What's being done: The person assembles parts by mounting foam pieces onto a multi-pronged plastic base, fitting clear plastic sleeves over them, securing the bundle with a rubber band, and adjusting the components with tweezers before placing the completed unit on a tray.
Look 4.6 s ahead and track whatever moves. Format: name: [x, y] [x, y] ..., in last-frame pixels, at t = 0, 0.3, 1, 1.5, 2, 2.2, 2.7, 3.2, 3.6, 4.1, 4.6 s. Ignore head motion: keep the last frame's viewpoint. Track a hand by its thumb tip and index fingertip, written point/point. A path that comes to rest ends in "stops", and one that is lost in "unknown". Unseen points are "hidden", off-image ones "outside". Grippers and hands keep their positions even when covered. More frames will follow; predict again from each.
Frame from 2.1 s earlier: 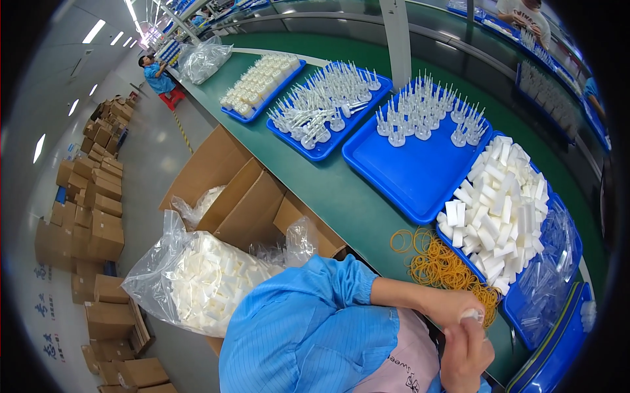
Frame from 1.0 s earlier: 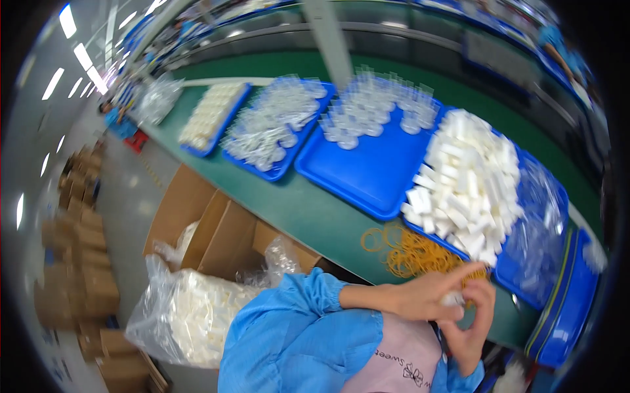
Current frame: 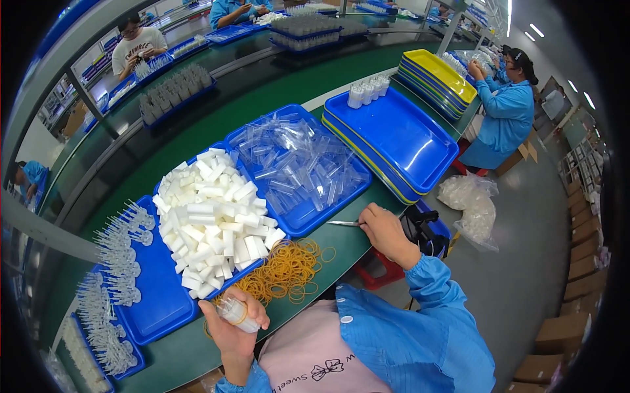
foam and clear sleeve assembly: [237, 314] [241, 318] [250, 300] [255, 305] [261, 306] [265, 305] [263, 305] [265, 309] [270, 306] [275, 308] [275, 310]
yellow rubber band: [242, 314] [243, 318] [252, 304] [255, 306] [263, 309] [266, 309] [263, 308] [264, 311] [271, 309] [276, 312] [276, 313]
metal tweezers: [346, 223] [352, 227] [365, 217] [350, 221] [273, 262] [273, 262] [275, 254] [275, 251] [273, 253] [283, 245] [275, 252]
left hand: [202, 295]/[239, 300] [219, 300]/[240, 305] [242, 308]/[252, 280] [221, 301]/[260, 276] [285, 317]/[258, 280] [291, 318]/[258, 279] [267, 310]/[268, 278] [242, 309]/[279, 286] [244, 299]/[277, 278] [249, 298]/[281, 281] [250, 297]/[282, 283]
right hand: [365, 225]/[365, 219] [370, 235]/[368, 229] [359, 222]/[358, 220] [341, 226]/[337, 230] [275, 265]/[269, 271] [276, 265]/[269, 271] [278, 255]/[272, 263] [276, 256]/[271, 263] [277, 255]/[274, 268] [284, 247]/[280, 256] [278, 256]/[275, 264]

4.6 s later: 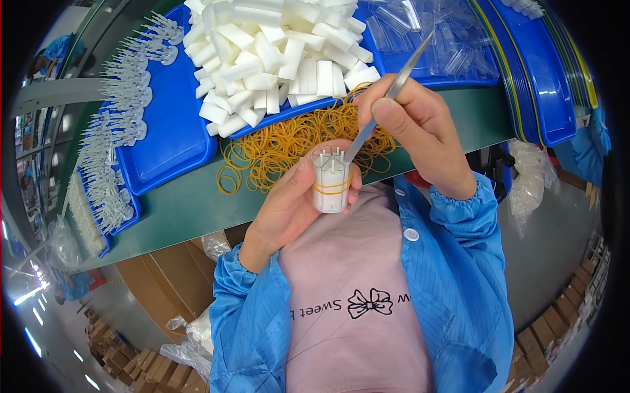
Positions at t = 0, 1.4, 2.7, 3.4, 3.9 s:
foam and clear sleeve assembly: [331, 184] [340, 188] [338, 193] [322, 177] [342, 166]
yellow rubber band: [331, 189] [339, 193] [335, 200] [322, 174] [342, 157]
metal tweezers: [390, 96] [369, 103] [391, 120] [460, 111] [461, 106]
left hand: [301, 153]/[352, 144] [311, 145]/[367, 162] [311, 150]/[363, 167] [279, 133]/[352, 141] [322, 149]/[349, 133]
right hand: [383, 105]/[365, 115] [361, 118]/[348, 132] [370, 147]/[367, 148] [467, 116]/[462, 105] [345, 201]/[337, 121]

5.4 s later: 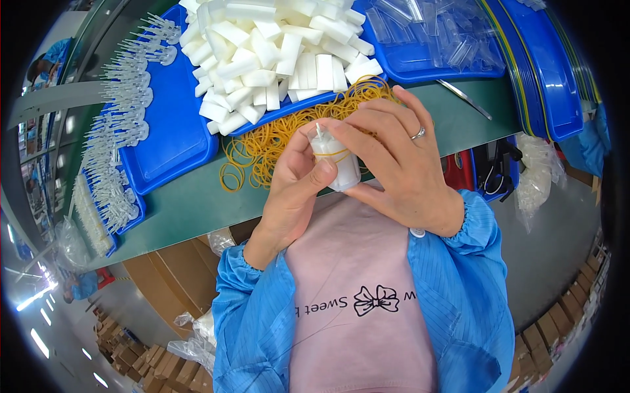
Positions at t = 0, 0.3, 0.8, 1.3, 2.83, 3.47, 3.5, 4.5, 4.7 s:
foam and clear sleeve assembly: [337, 160] [339, 162] [334, 169] [332, 156] hidden outside stops
left hand: [333, 158]/[331, 118] [318, 156]/[339, 120] [289, 141]/[356, 138] [299, 136]/[338, 125] [201, 163]/[239, 145] [157, 170]/[170, 149] [155, 171]/[167, 148] [141, 137]/[132, 128] [137, 139]/[132, 131]
right hand: [354, 175]/[340, 129] [364, 182]/[348, 129] [354, 191]/[341, 130] [361, 195]/[339, 119] unknown

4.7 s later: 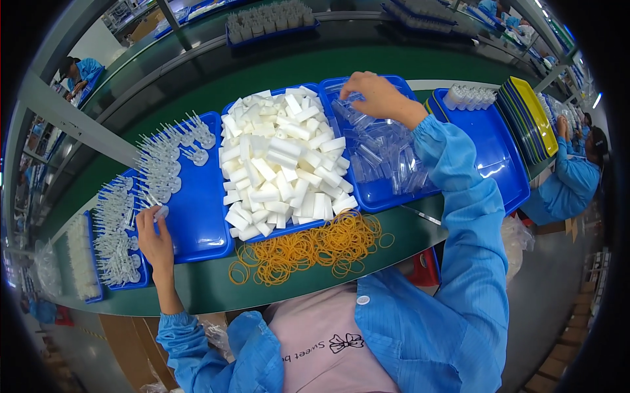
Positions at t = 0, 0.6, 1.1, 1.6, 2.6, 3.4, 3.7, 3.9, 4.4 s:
multi-pronged plastic base: [157, 206] [170, 233] [201, 243] [285, 286] [310, 281] [283, 269] [278, 265] [281, 264] [290, 277]
white foam piece: hidden hidden [344, 105] [370, 263] [324, 282] [289, 265] [286, 260] [288, 260] [298, 277]
white foam piece: hidden hidden hidden hidden hidden hidden [338, 146] [336, 154] [312, 237]
white foam piece: hidden hidden hidden hidden hidden hidden hidden [351, 179] [336, 250]
left hand: [160, 216]/[157, 207] [166, 241]/[160, 233] [203, 258]/[193, 249] [277, 305]/[266, 291] [306, 295]/[302, 283] [277, 284]/[271, 273] [270, 278]/[265, 267] [272, 277]/[268, 268] [276, 288]/[274, 282]
right hand: [353, 103]/[349, 98] [360, 107]/[361, 96] [340, 103]/[336, 96] [378, 265]/[367, 254] [331, 270]/[330, 268] [323, 171]/[315, 152] [339, 155]/[337, 142] [343, 154]/[331, 149] [322, 228]/[305, 231]

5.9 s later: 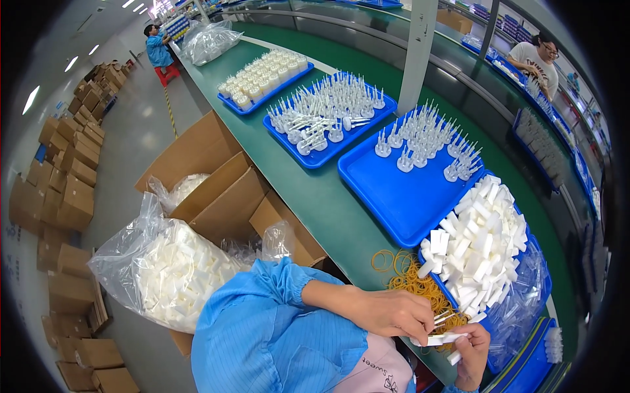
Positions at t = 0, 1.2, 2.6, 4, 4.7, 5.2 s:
multi-pronged plastic base: [434, 328] [435, 321] [427, 321] [428, 315] [423, 318] [432, 331]
white foam piece: hidden hidden hidden [431, 319] [426, 323] [435, 337]
white foam piece: [456, 357] hidden [446, 338] hidden hidden hidden
white foam piece: hidden hidden hidden [490, 282] [489, 317] [470, 322]
left hand: [413, 338]/[422, 341] [425, 330]/[437, 324] [411, 322]/[418, 333] [412, 315]/[423, 311] [407, 314]/[420, 311] [409, 334]/[430, 337]
right hand: [460, 337]/[458, 330] outside [450, 339]/[450, 334] [486, 288]/[495, 276] [490, 320]/[496, 306] [483, 323]/[486, 311]

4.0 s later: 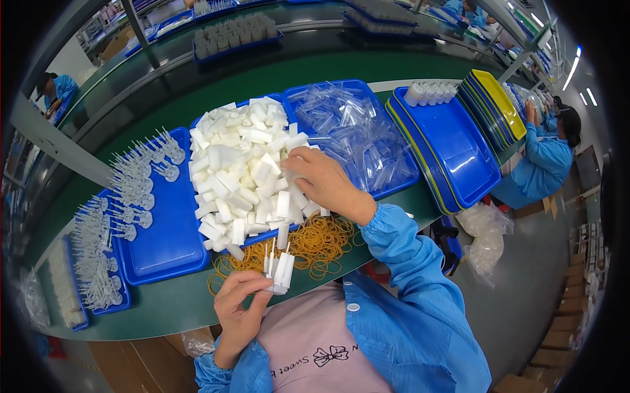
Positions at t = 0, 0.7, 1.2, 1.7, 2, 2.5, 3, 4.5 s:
multi-pronged plastic base: [278, 273] [278, 280] [295, 279] [295, 280] [294, 280] [273, 273] [286, 288] [301, 290]
white foam piece: [285, 270] [286, 278] [304, 277] [304, 278] hidden hidden hidden hidden
white foam piece: [292, 172] [313, 204] [310, 226] [305, 245] [295, 278] [274, 268] hidden hidden
white foam piece: [282, 235] [282, 235] [282, 235] [282, 235] [282, 235] [282, 234] [299, 224] [316, 260]
left hand: [270, 291]/[267, 280] [266, 295]/[265, 285] [287, 303]/[294, 290] [287, 305]/[297, 290] [294, 293]/[283, 276] [265, 290]/[261, 279] [276, 309]/[277, 298] [296, 313]/[305, 305]
right hand: [298, 178]/[287, 165] [317, 204]/[305, 190] [319, 211]/[309, 201] [311, 227]/[300, 215] [302, 265]/[293, 257] [290, 240]/[287, 221] [300, 228]/[296, 209] [320, 247]/[318, 248]

